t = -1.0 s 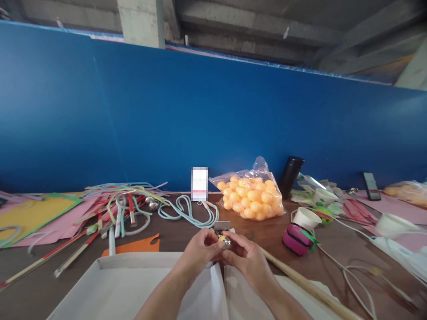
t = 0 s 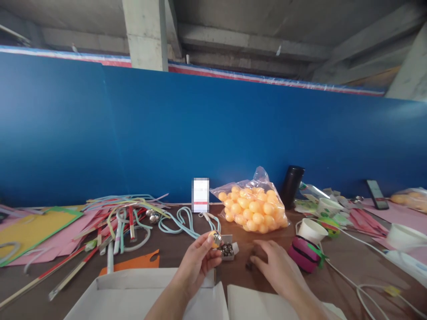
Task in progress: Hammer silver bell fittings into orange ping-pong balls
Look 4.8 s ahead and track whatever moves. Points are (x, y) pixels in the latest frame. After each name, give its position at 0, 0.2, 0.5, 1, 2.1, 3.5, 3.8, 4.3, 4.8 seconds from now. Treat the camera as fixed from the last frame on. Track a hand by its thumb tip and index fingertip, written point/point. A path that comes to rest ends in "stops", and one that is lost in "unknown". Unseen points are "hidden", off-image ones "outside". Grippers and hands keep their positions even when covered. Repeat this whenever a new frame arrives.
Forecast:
orange ping-pong ball with silver fittings: (215, 239) (209, 232) (210, 232) (214, 237) (219, 244) (220, 246) (220, 246) (219, 245) (216, 244)
wooden-handled hammer: (252, 262) (262, 264) (261, 263) (251, 260) (260, 268) (261, 268) (262, 268) (296, 269) (273, 240)
left hand: (213, 237)/(216, 234) (208, 232)/(210, 228) (207, 234)/(207, 226) (211, 235)/(213, 229) (217, 240)/(218, 239) (218, 240)/(220, 242) (219, 241)/(220, 242) (214, 240)/(215, 241) (213, 239)/(215, 240)
right hand: (255, 256)/(253, 243) (265, 266)/(258, 251) (268, 267)/(259, 259) (246, 258)/(240, 247) (243, 258)/(235, 244) (245, 258)/(236, 244) (245, 257)/(236, 244) (280, 261)/(285, 246) (264, 249)/(261, 240)

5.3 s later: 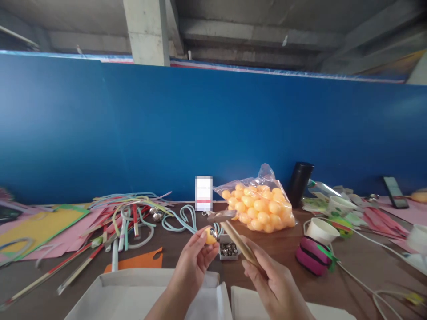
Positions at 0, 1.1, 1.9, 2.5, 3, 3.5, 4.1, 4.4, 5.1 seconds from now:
wooden-handled hammer: (242, 246) (237, 249) (237, 250) (236, 254) (237, 250) (237, 251) (236, 254) (240, 250) (234, 255)
right hand: (248, 265)/(242, 240) (248, 265)/(240, 243) (248, 267)/(240, 244) (247, 269)/(237, 247) (248, 268)/(240, 246) (247, 269)/(238, 248) (246, 270)/(237, 248) (249, 267)/(241, 245) (246, 272)/(237, 250)

